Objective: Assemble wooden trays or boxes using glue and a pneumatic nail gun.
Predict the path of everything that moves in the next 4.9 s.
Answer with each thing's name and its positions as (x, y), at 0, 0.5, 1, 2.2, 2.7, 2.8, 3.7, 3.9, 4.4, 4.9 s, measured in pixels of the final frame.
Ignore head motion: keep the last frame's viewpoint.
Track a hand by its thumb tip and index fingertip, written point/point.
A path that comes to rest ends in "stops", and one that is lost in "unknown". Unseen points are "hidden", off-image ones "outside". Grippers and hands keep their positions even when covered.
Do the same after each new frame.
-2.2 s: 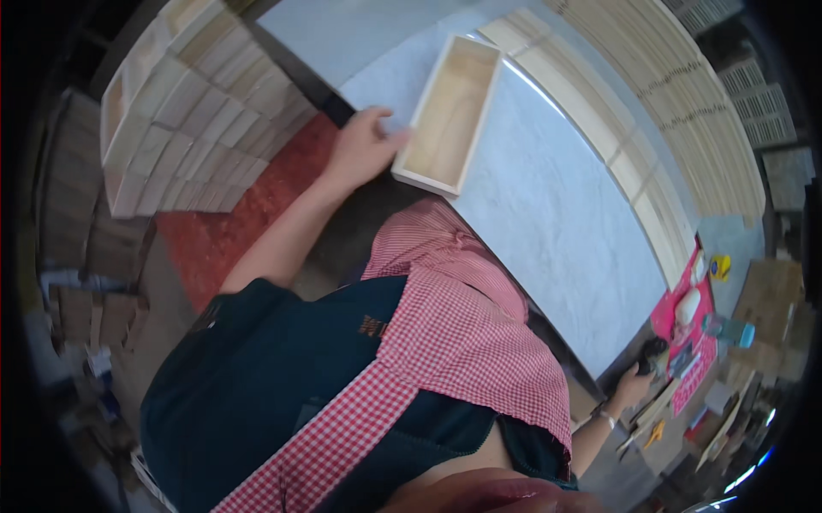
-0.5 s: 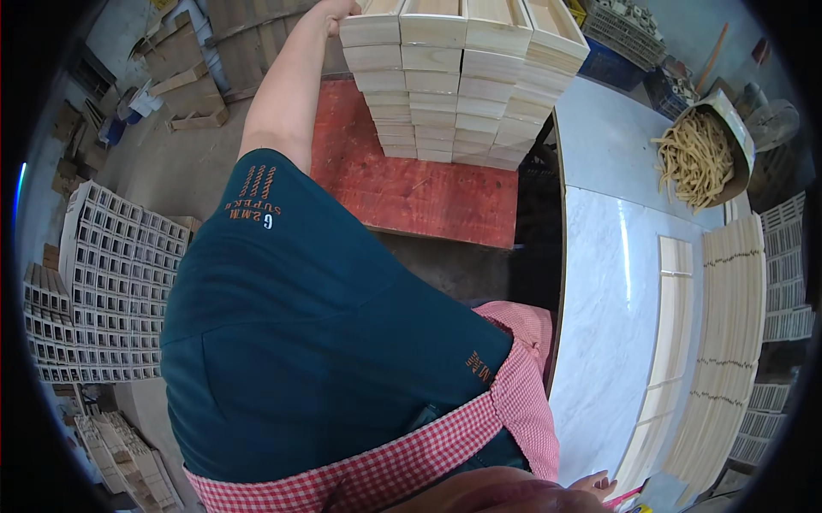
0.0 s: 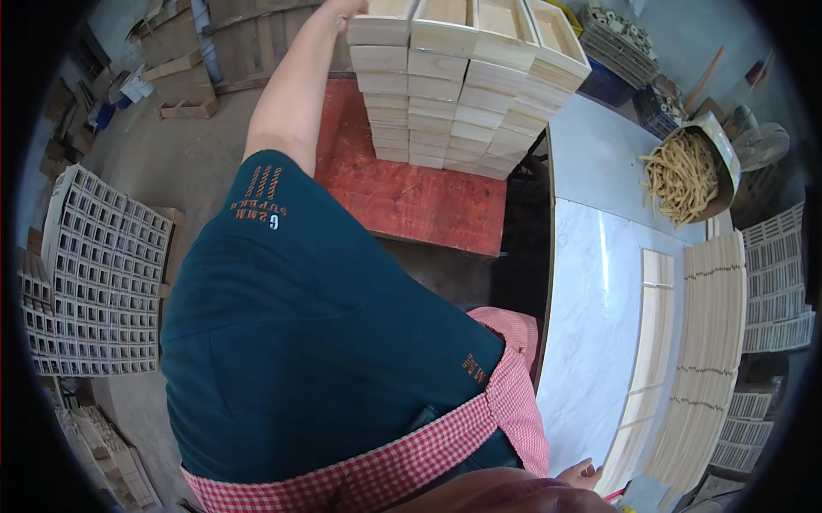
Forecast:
wooden box: (380, 18) (625, 183) (610, 251) stops
wooden box: (443, 23) (443, 23) (443, 23) (660, 388) (573, 355) (569, 351) (551, 322) (555, 304) (555, 298) (549, 295)
left hand: outside (574, 188)/(589, 173) (523, 85)/(525, 50) (653, 428)/(667, 407) (565, 429)/(598, 431) (560, 430)/(593, 430) (556, 424)/(590, 423) (555, 417)/(588, 418) (555, 410)/(589, 411) (553, 407)/(588, 410)
right hand: (590, 463)/(599, 467) (597, 413)/(615, 410) (587, 411)/(603, 410) (644, 405)/(678, 438) (569, 450)/(565, 446) (567, 452)/(562, 444) (578, 433)/(571, 424) (576, 465)/(578, 460) outside outside

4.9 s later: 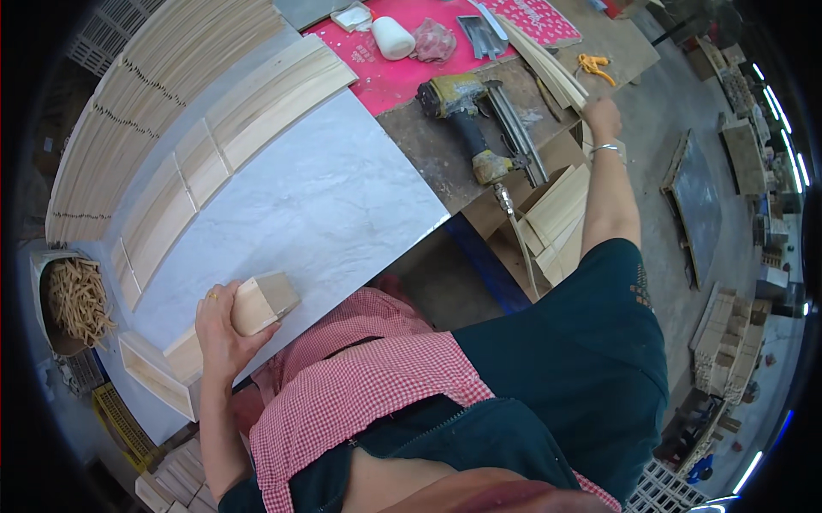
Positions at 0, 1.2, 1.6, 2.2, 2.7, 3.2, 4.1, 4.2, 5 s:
wooden-handled hammer: (584, 109) (284, 290) (273, 295) (287, 296) (331, 248) (341, 246) (565, 95) (533, 107) (533, 107)
pneumatic nail gun: (478, 123) (478, 123) (478, 123) (478, 123) (478, 123) (478, 123) (478, 123) (478, 123) (469, 94)
left hand: (271, 325)/(240, 283) (282, 306)/(246, 266) (282, 304)/(250, 271) (284, 308)/(247, 269) (286, 289)/(250, 284) (279, 285)/(252, 285) (272, 292)/(247, 293) (273, 294)/(248, 293) (281, 281)/(257, 277)
right hand: (587, 100)/(591, 105) (390, 267)/(354, 243) (390, 268)/(351, 245) (391, 268)/(366, 243) (385, 285)/(380, 272) (371, 308)/(360, 303) (585, 84)/(591, 82) (584, 79)/(593, 78) (461, 124)/(477, 108)

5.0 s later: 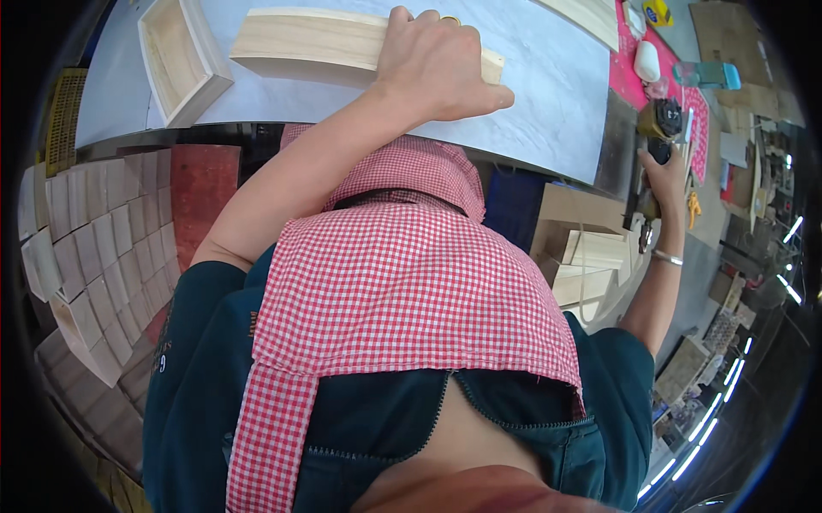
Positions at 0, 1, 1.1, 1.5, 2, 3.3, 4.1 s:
wooden box: (366, 49) (370, 51) (370, 52) (367, 54) (363, 54) outside outside
pneumatic nail gun: (658, 144) (614, 82) (615, 82) (612, 77) (650, 120) (646, 199) (646, 199)
left hand: (489, 86)/(457, 59) (508, 88)/(462, 70) (507, 88)/(462, 70) (510, 88)/(460, 69) (452, 98)/(454, 48) (339, 14)/outside (260, 16)/outside
right hand: (645, 151)/(653, 155) (593, 108)/(605, 74) (592, 108)/(606, 74) (593, 104)/(609, 76) (637, 141)/(649, 124) (353, 42)/outside (303, 61)/outside

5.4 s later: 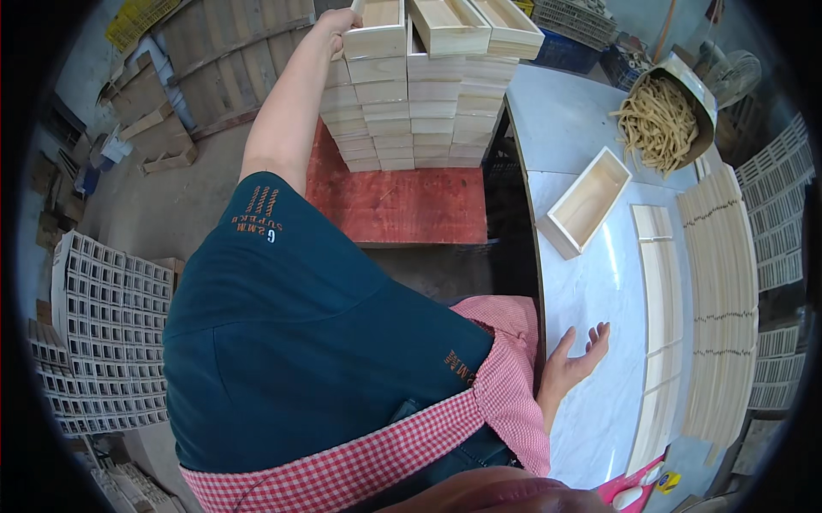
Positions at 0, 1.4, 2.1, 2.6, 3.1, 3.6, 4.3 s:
wooden box: (586, 201) (586, 201) (586, 201) (586, 201) (586, 201) (586, 201) (595, 132)
left hand: (361, 3)/outside (454, 10)/outside (459, 24)/outside (417, 29)/outside (332, 38)/(334, 17) (414, 61)/(420, 28) (545, 171)/(548, 168)
right hand: (572, 331)/(605, 322) (556, 337)/(586, 325) (553, 336)/(581, 325) (553, 336)/(579, 326) unknown

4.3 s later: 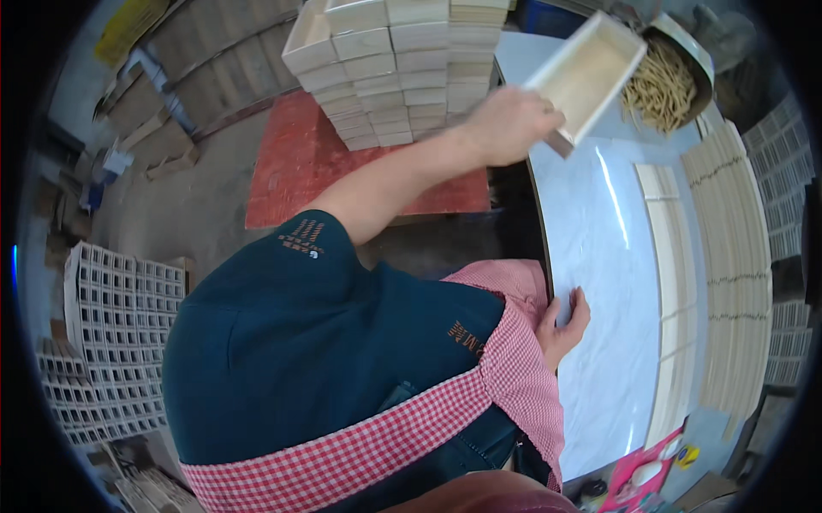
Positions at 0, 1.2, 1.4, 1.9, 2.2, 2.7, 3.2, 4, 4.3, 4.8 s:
wooden box: (584, 81) (308, 33) (308, 34) (316, 27) stops
grooved foldable wooden strip: (668, 308) (668, 308) (668, 308) (668, 308) (668, 308) (659, 298) (676, 310) (618, 335) stops
left hand: (537, 124)/(540, 121) (237, 58)/(235, 44) (222, 67)/(219, 51) (316, 23)/outside (560, 155)/(586, 140) (642, 203)/(662, 208) (621, 194)/(621, 192) (628, 260)/(619, 260) (626, 261)/(614, 260) (634, 267)/(629, 263)

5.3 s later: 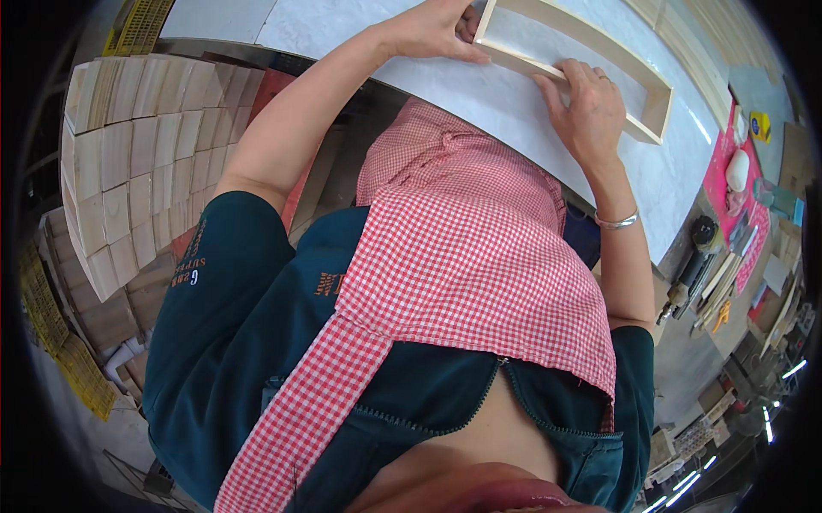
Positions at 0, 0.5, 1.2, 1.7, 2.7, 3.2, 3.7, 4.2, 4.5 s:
pneumatic nail gun: (694, 262) (694, 262) (702, 247) (715, 250) (641, 193) (634, 193) (630, 188) (629, 185) (680, 211)
grooved foldable wooden strip: (572, 69) (580, 69) (619, 61) (658, 66) (660, 85) (654, 59) (658, 67) (656, 66) (635, 42)
left hand: (476, 67)/(484, 8) (489, 64)/(499, 3) (543, 73)/(535, 9) (588, 77)/(570, 15) (573, 85)/(569, 40) (582, 74)/(569, 59) (589, 82)/(585, 75) (591, 66)/(585, 64) (575, 36)/(569, 41)
right hand: (539, 77)/(554, 65) (523, 87)/(531, 67) (694, 243)/(706, 258) (676, 248)/(692, 248) (576, 235)/(585, 190) (582, 220)/(606, 188) (574, 215)/(604, 185) (572, 210)/(606, 185) (634, 222)/(665, 217)

